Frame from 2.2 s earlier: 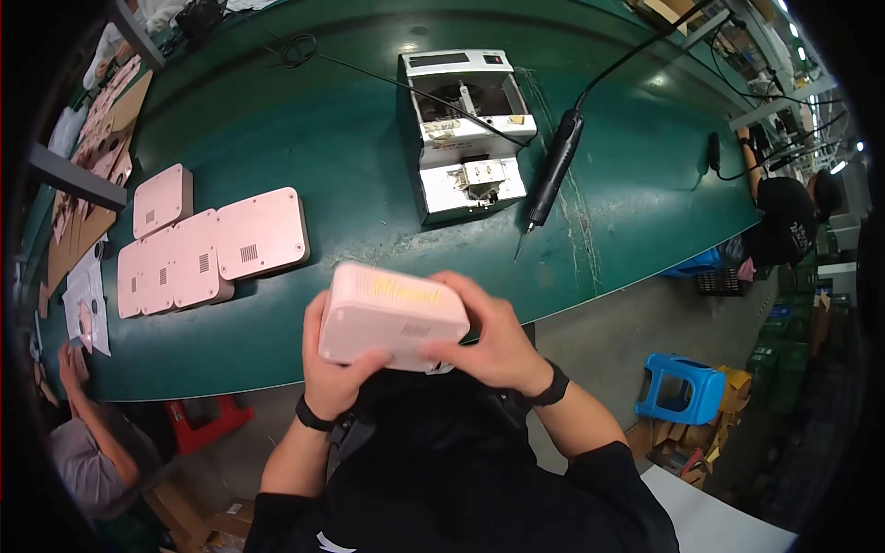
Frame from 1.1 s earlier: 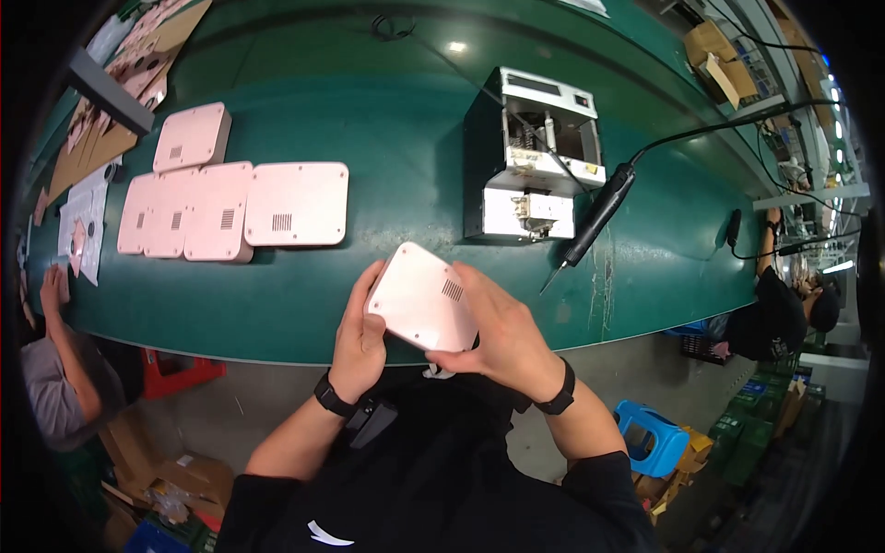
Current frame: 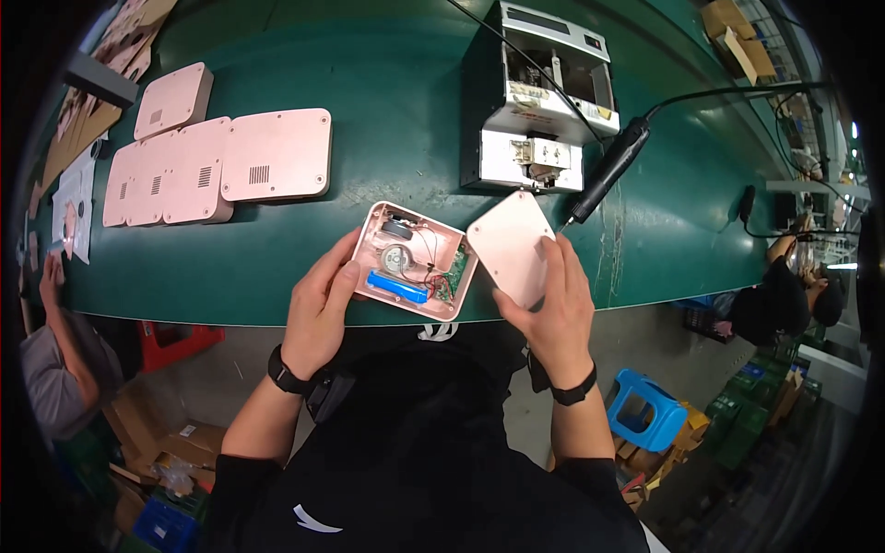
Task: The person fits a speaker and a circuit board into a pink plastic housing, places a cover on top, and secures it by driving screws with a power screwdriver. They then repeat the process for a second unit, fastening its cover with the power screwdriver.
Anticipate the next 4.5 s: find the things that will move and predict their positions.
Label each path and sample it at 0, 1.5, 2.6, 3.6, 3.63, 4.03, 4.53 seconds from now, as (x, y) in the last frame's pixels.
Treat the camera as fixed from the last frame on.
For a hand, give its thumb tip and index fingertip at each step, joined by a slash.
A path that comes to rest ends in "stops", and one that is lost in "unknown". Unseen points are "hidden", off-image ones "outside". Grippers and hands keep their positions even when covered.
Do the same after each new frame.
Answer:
pink plastic housing with electronics: (412, 260) (329, 218) (406, 260) (393, 263) stops
black power screwdriver: (610, 169) (610, 169) (625, 168) (550, 157) (544, 154) (624, 276) (660, 400)
left hand: (353, 261)/(360, 230) (349, 300)/(314, 168) (411, 294)/(428, 212) (362, 229)/(357, 158) (359, 229)/(355, 161) (397, 249)/(409, 218) (419, 267)/(450, 282)
right hand: (507, 293)/(550, 241) (424, 310)/(431, 295) (644, 127)/(636, 131) (552, 159)/(550, 92) (544, 152)/(544, 90) (748, 436)/(741, 241) (723, 526)/(781, 399)

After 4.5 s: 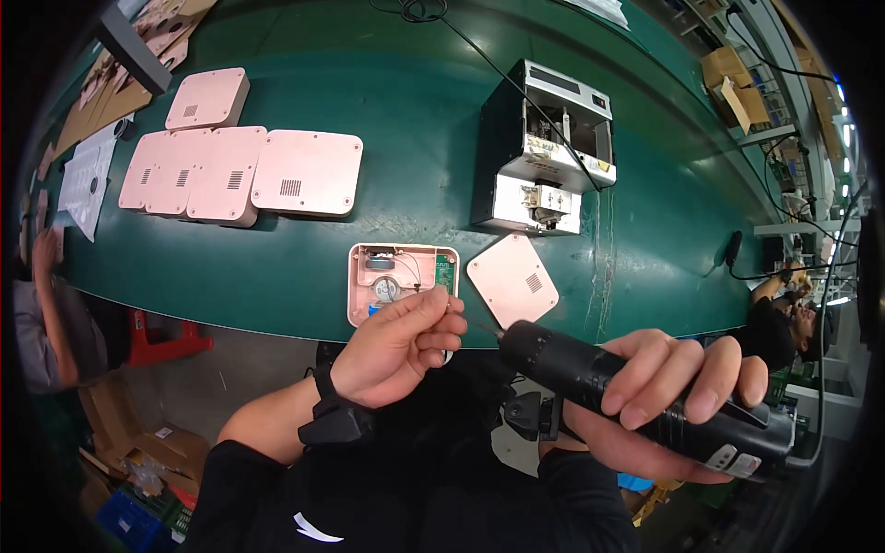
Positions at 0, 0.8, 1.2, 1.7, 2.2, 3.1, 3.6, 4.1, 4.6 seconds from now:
pink plastic housing with electronics: (402, 285) (402, 285) (402, 285) (402, 285) (403, 286) (404, 278) (389, 273) (374, 268) (349, 251)
black power screwdriver: (643, 395) (633, 398) (595, 421) (493, 363) (464, 340) (507, 297) (500, 295) (695, 296) (629, 246)
left hand: (429, 290)/(455, 306) (438, 301)/(462, 317) (435, 329)/(457, 348) (374, 344)/(355, 253) (383, 333)/(376, 225) (383, 308)/(387, 222) unknown
right hand: (713, 506)/(750, 386) (698, 480)/(746, 393) (655, 546)/(711, 429) (543, 482)/(556, 359) (500, 433)/(499, 327) (433, 304)/(447, 267) (404, 319)/(428, 281) (761, 278)/(724, 256) (640, 219)/(631, 224)

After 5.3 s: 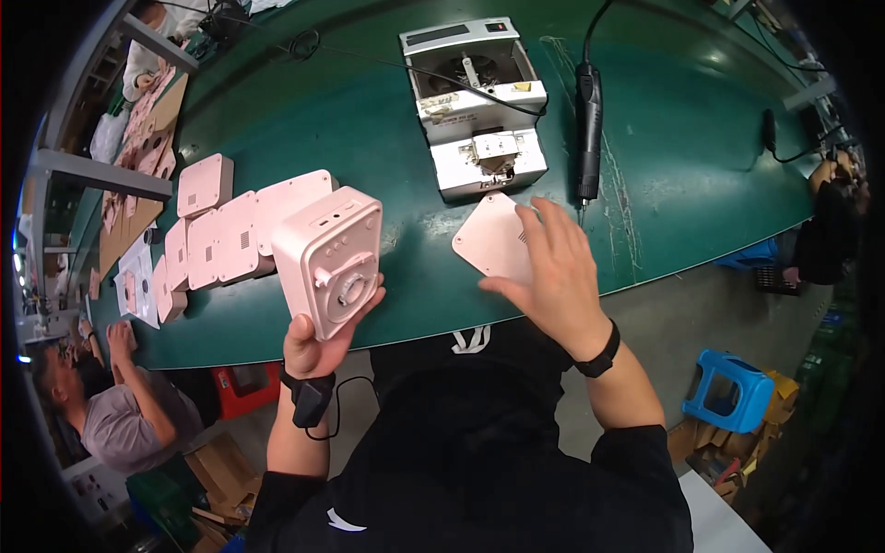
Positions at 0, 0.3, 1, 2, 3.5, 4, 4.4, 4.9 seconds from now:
pink plastic housing with electronics: (329, 260) (357, 274) (448, 281) (431, 280) (435, 318) stops
flat pink vented cover: (501, 241) (514, 242) (508, 275) (539, 253) (513, 265) (512, 265) (505, 262) (500, 269)
left hand: (299, 320)/(339, 246) (349, 338)/(335, 250) (454, 322)/(402, 231) (459, 330)/(390, 225) (455, 381)/(418, 234) (458, 382)/(422, 233) unknown
right hand: (503, 270)/(528, 206) (523, 285)/(537, 215) (527, 329)/(507, 238) (545, 324)/(523, 234) (550, 347)/(501, 249) (544, 349)/(499, 250) (534, 348)/(496, 247) (524, 358)/(485, 252)

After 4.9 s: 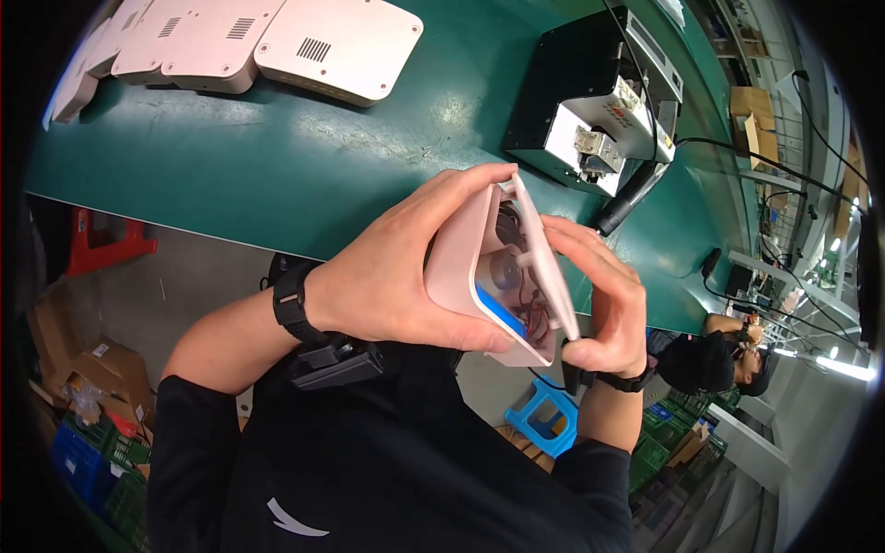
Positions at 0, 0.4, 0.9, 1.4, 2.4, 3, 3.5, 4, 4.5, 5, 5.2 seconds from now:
pink plastic housing with electronics: (487, 276) (479, 272) (508, 284) (463, 263) (478, 248) (522, 228) (472, 211) (510, 193) (602, 79) (600, 59) (611, 57)
flat pink vented cover: (545, 257) (510, 271) (506, 301) hidden hidden hidden hidden hidden hidden hidden hidden
left hand: (487, 353)/(507, 171) (483, 356)/(500, 176) (449, 365)/(485, 239) (409, 272)/(422, 230) (411, 275)/(425, 261) (422, 251)/(446, 153) (418, 205)/(433, 166) (458, 243)/(433, 122) (546, 105)/outside (535, 55)/outside (547, 61)/outside
right hand: (550, 359)/(546, 234) (511, 353)/(523, 240) (505, 328)/(513, 256) (485, 292)/(506, 287) (489, 349)/(501, 266) (483, 285)/(496, 258) (567, 226)/(581, 226) (470, 262)/(488, 250) (571, 149)/(579, 143) (674, 108)/(676, 106) (611, 138)/(626, 124)

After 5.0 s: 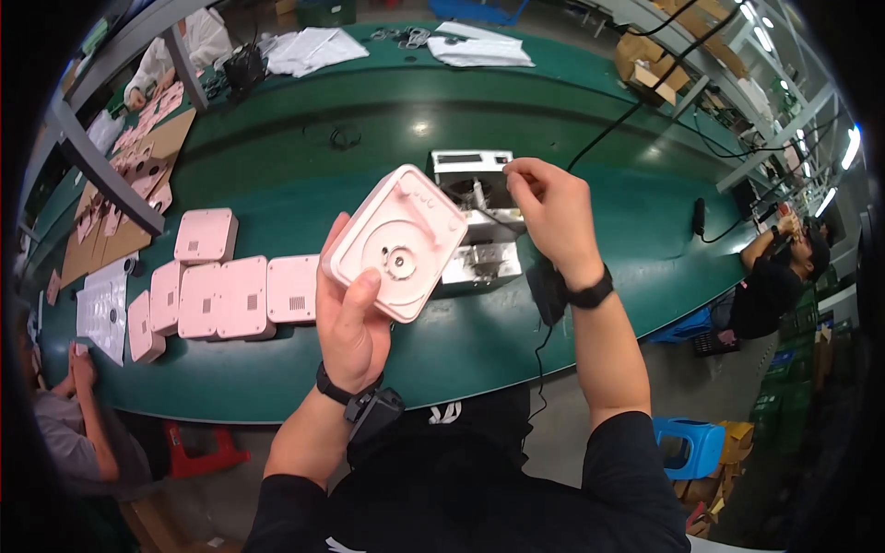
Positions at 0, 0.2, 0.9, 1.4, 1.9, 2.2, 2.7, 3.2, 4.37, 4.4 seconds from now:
pink plastic housing with electronics: (396, 243) (398, 238) (412, 320) (465, 370) (438, 392) (460, 368) (467, 358) stops
flat pink vented cover: hidden hidden hidden hidden (446, 410) (462, 374) (467, 357) stops
black power screwdriver: (555, 242) (555, 242) (555, 242) (555, 242) (555, 242) (555, 242) (564, 243) (616, 287) (579, 236) (578, 235)
closed pink speaker unit: (299, 288) (299, 288) (299, 288) (299, 288) (299, 288) (299, 288) (299, 288) (393, 285) (390, 265) (390, 265)
left hand: (369, 268)/(344, 219) (376, 267)/(350, 216) (348, 322)/(380, 296) (433, 408)/(430, 363) (423, 419)/(411, 383) (440, 378)/(429, 358) (447, 374)/(420, 329) (388, 335)/(393, 294) (394, 343)/(390, 341) (394, 341)/(390, 339)
right hand: (503, 185)/(505, 180) (441, 269)/(441, 256) (477, 298)/(454, 288) (504, 358)/(482, 359) (484, 408)/(495, 347) (480, 364)/(485, 333) (557, 211)/(564, 214) (676, 276)/(627, 244) (632, 220)/(575, 191) (626, 213)/(571, 187)

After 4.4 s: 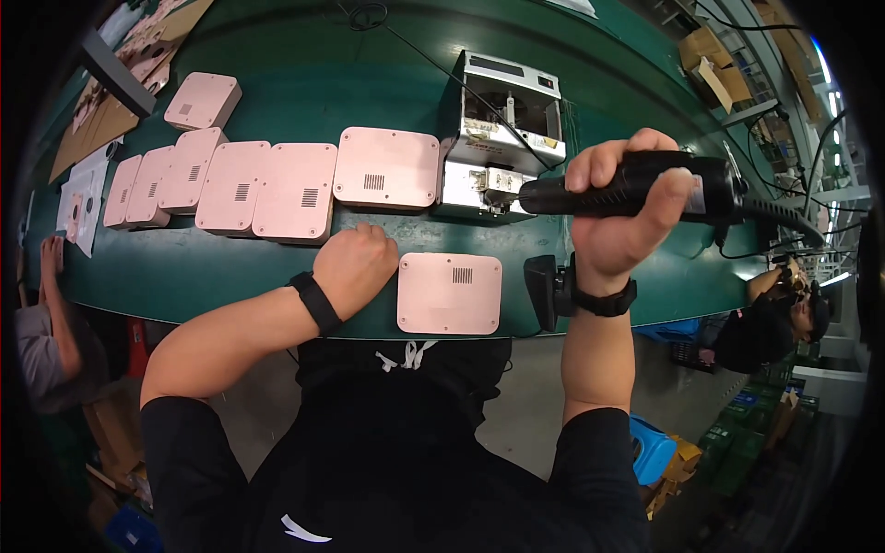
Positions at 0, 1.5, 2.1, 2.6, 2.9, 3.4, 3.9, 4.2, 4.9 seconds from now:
pink plastic housing with electronics: (448, 294) (451, 294) (456, 298) (454, 297) (456, 297) (455, 299) (471, 289) (476, 290) (479, 289)
flat pink vented cover: (448, 293) (451, 293) (456, 296) (454, 296) (456, 296) (455, 297) (471, 288) (476, 289) (479, 288)
black power screwdriver: (631, 189) (622, 271) (598, 223) (588, 224) (584, 217) (589, 213) (636, 194) (623, 170) (570, 199)
left hand: (372, 257)/(369, 254) (416, 329)/(454, 278) (420, 338)/(459, 281) (422, 339)/(456, 282) (425, 336)/(456, 281) (425, 335)/(456, 281) (435, 326)/(470, 272) (444, 327)/(477, 272) (446, 326)/(481, 271)
right hand: (694, 186)/(631, 133) (703, 299)/(629, 225) (656, 226)/(598, 199) (669, 272)/(583, 202) (625, 247)/(574, 193) (601, 239)/(575, 195) (687, 197)/(630, 163) (665, 158)/(615, 132) (574, 202)/(554, 180)

